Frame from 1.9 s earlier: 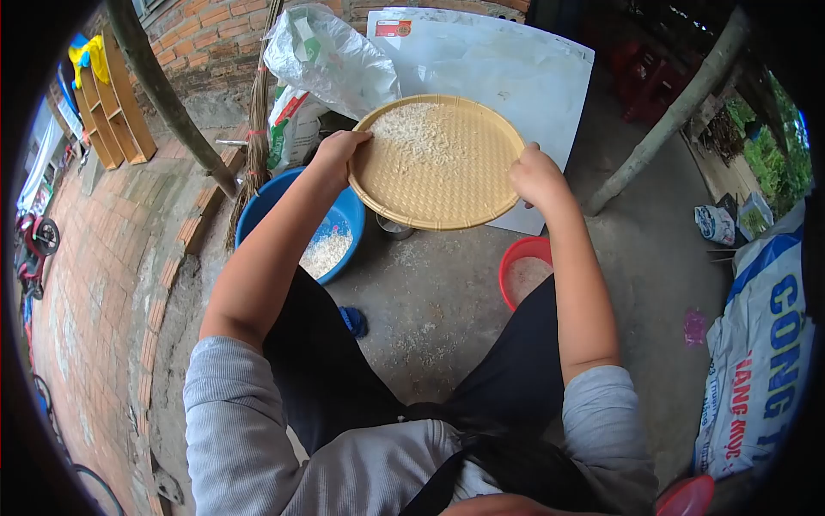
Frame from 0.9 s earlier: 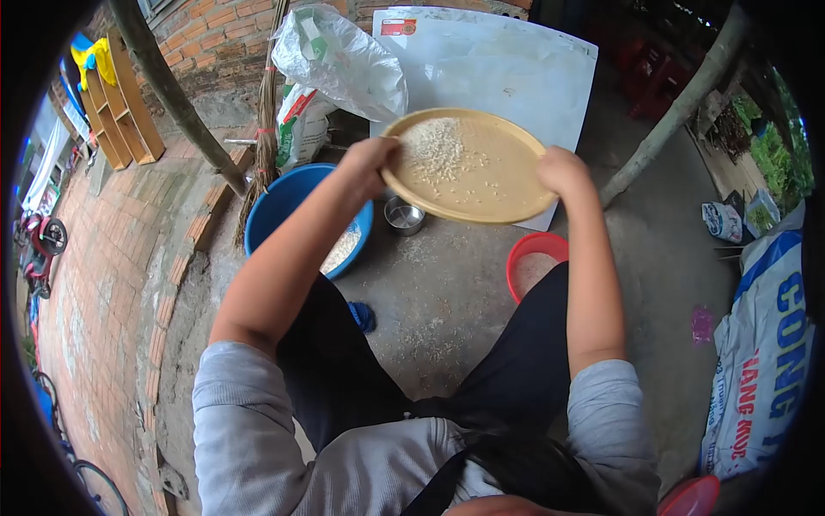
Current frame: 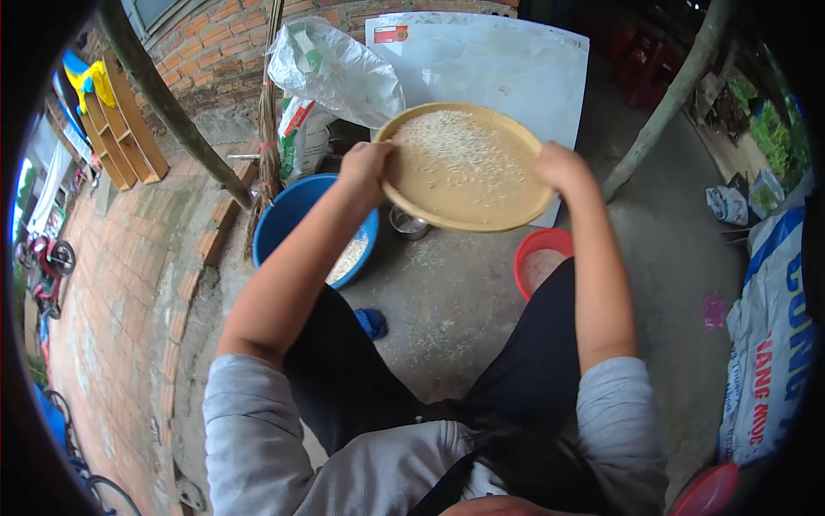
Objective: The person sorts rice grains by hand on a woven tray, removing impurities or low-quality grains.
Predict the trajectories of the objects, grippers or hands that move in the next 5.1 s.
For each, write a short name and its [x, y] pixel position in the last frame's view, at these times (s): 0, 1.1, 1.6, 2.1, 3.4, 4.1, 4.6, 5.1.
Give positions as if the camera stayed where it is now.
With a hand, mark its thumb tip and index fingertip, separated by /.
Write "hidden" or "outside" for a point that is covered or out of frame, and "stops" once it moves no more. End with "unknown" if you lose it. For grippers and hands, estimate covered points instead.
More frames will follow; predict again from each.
round woven bamboo tray: [464, 166] [471, 167] [476, 171] [445, 161] [483, 171] [481, 169] [464, 167] [456, 169]
left hand: [389, 141]/[391, 144] [392, 148]/[393, 148] [403, 156]/[403, 153] [373, 141]/[381, 144] [415, 155]/[413, 155] [408, 149]/[407, 152] [391, 147]/[395, 153] [388, 142]/[389, 147]
right hand: [540, 164]/[541, 163] [551, 152]/[553, 151] [550, 158]/[558, 161] [533, 161]/[535, 168] [545, 148]/[547, 160] [548, 146]/[553, 159] [535, 152]/[542, 164] [531, 158]/[538, 176]

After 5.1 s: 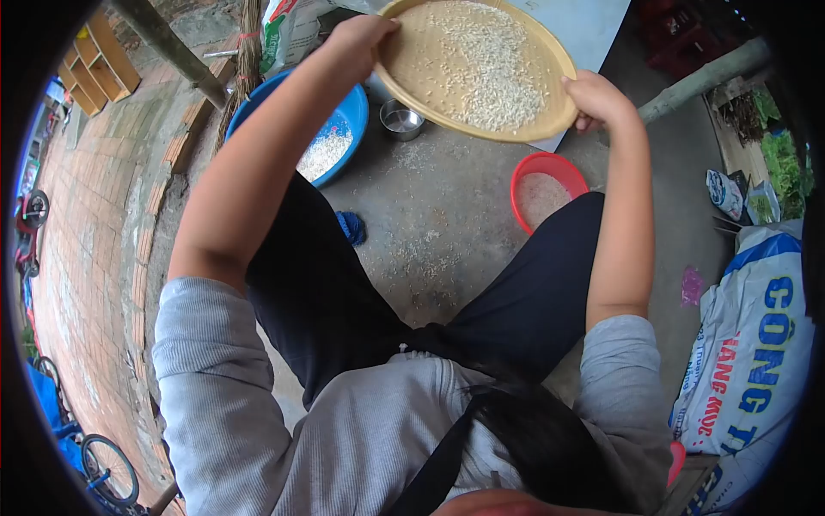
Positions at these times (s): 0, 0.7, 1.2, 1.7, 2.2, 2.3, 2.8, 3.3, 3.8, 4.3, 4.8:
round woven bamboo tray: [476, 66] [465, 56] [507, 80] [485, 80] [445, 162] [440, 187] [430, 209] stops
left hand: [400, 22]/[399, 30] [389, 15]/[395, 27] [422, 41]/[425, 44] [388, 37]/[392, 43] [387, 151]/[378, 151] [389, 175]/[381, 175] [422, 193]/[418, 174] [444, 193]/[439, 170] [439, 236]/[447, 227] [443, 192]/[444, 190] [444, 202]/[444, 186]
right hand: [567, 74]/[568, 95] [564, 70]/[561, 93] [587, 91]/[591, 108] [592, 115]/[583, 124] [505, 171]/[513, 166] [495, 193]/[501, 191] [478, 214]/[486, 202] [477, 213]/[486, 201] [479, 212]/[485, 200] [463, 193]/[452, 195] [441, 197]/[437, 195]

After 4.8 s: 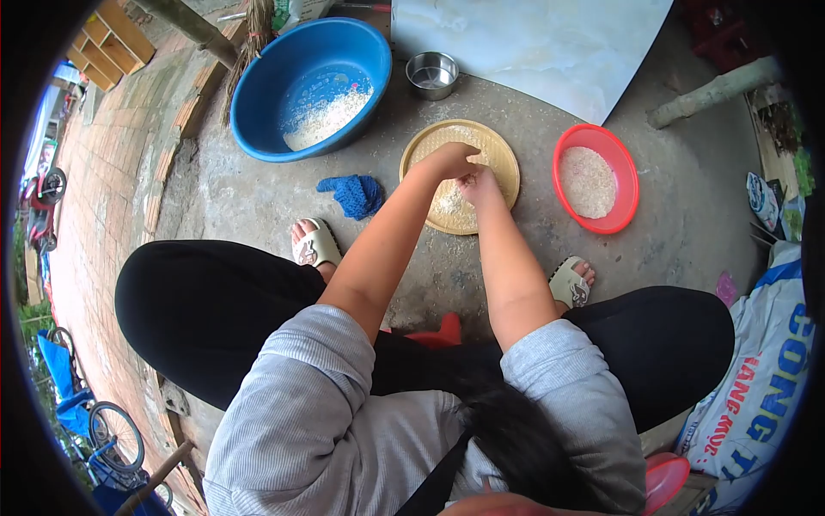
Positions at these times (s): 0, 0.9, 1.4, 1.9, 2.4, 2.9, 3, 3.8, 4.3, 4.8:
right hand: [474, 165]/[469, 162] [435, 61]/[434, 58] [504, 148]/[508, 134] [515, 180]/[520, 157] [517, 178]/[519, 159] [516, 160]/[513, 157] [507, 157]/[492, 157] [506, 161]/[495, 164] [499, 160]/[490, 164] [489, 164]/[477, 169]

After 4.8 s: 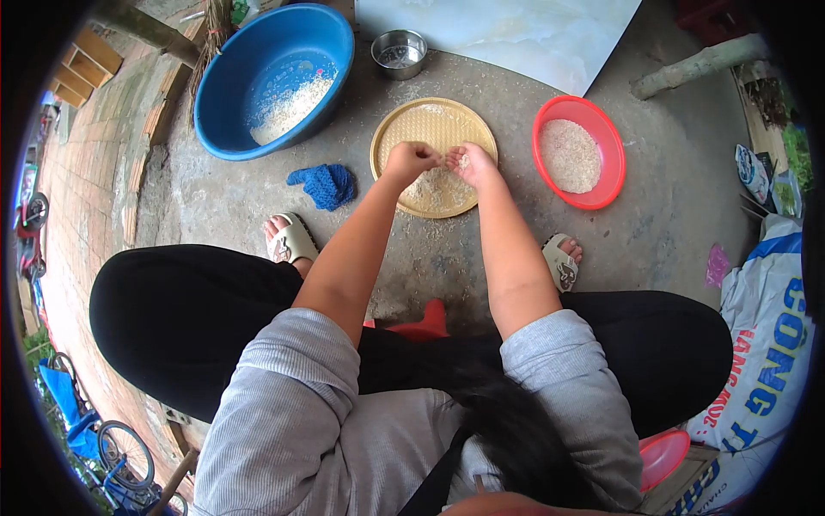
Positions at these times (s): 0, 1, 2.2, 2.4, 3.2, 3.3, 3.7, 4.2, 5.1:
left hand: [438, 163]/[436, 160] [454, 150]/[455, 144] [417, 120]/[413, 142] [437, 115]/[426, 136] [383, 72]/[395, 69] [384, 64]/[398, 60] [382, 51]/[400, 55] [394, 35]/[391, 33] [433, 191]/[440, 173]
right hand: [464, 142]/[452, 149] [466, 142]/[456, 146] [453, 140]/[461, 132] [449, 150]/[463, 133] [441, 143]/[461, 125] [440, 142]/[461, 125] unknown

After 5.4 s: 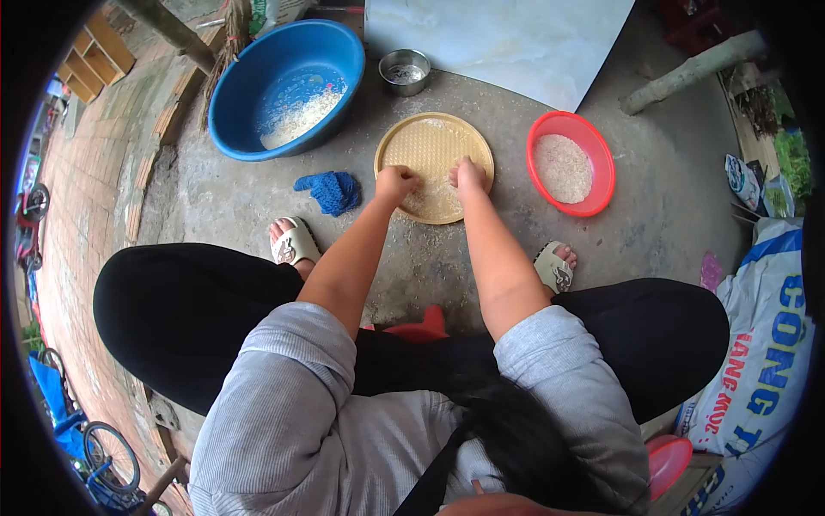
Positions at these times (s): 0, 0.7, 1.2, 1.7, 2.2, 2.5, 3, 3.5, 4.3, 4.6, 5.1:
left hand: [414, 186]/[416, 178] [444, 212]/[449, 196] [441, 167]/[435, 153] [416, 173]/[415, 165] [408, 154]/[424, 155] [404, 160]/[408, 166] [399, 139]/[405, 144] [397, 57]/[395, 69] [392, 136]/[387, 129] [385, 145]/[380, 141] [367, 144]/[365, 142]
right hand: [466, 155]/[451, 165] [485, 170]/[475, 167] [471, 158]/[463, 162] [426, 197]/[427, 195] [416, 161]/[412, 159] [442, 154]/[442, 145] [444, 157]/[454, 141] [444, 155]/[454, 138] [442, 149]/[454, 138] [497, 162]/[505, 165] [480, 160]/[482, 166]

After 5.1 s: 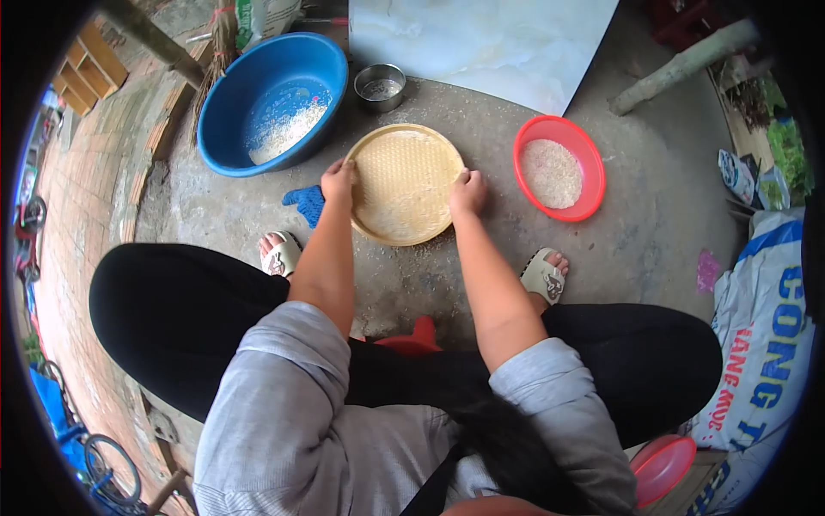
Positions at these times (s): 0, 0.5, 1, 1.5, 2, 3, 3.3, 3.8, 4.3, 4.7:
round woven bamboo tray: [405, 184] [397, 194] [396, 193] [395, 192] [398, 187] [390, 177] [448, 182] [450, 185] [456, 190] [434, 183]
left hand: [352, 157]/[351, 155] [346, 170]/[343, 167] [343, 169]/[342, 166] [351, 170]/[351, 168] [348, 163]/[345, 159] [337, 158]/[334, 153] [389, 160]/[385, 154] [397, 160]/[393, 154] [402, 166]/[395, 159] [381, 165]/[373, 160]
right hand: [466, 169]/[468, 174] [460, 177]/[460, 186] [463, 177]/[461, 185] [466, 182]/[466, 192] [469, 177]/[468, 187] [456, 170]/[452, 173] [511, 189]/[504, 194] [517, 192]/[511, 200] [519, 198]/[510, 205] [491, 182]/[490, 191]

